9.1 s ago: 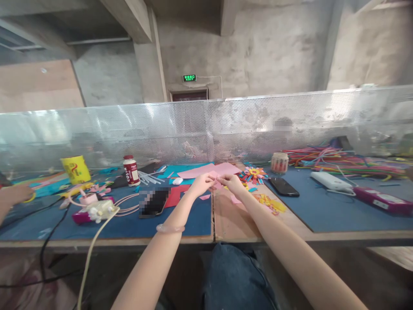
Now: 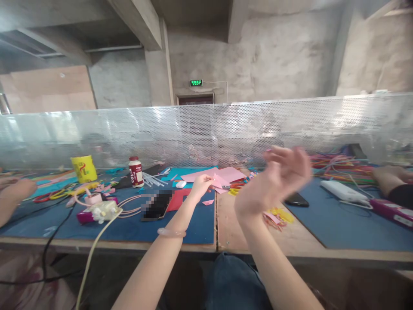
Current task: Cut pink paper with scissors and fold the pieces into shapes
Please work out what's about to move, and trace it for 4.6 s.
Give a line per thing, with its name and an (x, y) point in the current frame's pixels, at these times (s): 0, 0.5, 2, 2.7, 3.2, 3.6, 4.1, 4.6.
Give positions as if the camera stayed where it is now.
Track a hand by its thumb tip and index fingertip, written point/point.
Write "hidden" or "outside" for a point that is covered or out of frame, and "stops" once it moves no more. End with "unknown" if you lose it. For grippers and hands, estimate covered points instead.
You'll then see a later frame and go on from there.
right hand: (252, 161)/(268, 144) (218, 174)/(216, 177) (214, 182)/(213, 176) (220, 179)/(217, 178) (219, 180)/(219, 174) (222, 181)/(218, 177) (220, 183)/(215, 176) (216, 183)/(213, 177)

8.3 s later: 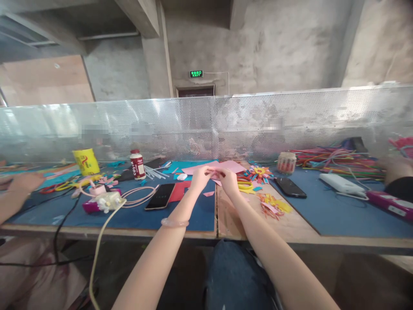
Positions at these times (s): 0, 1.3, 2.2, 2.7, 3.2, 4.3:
left hand: (215, 173)/(215, 171) (213, 173)/(216, 173) (216, 182)/(216, 182) (217, 179)/(217, 178) (216, 170)/(216, 173) (214, 172)/(217, 175)

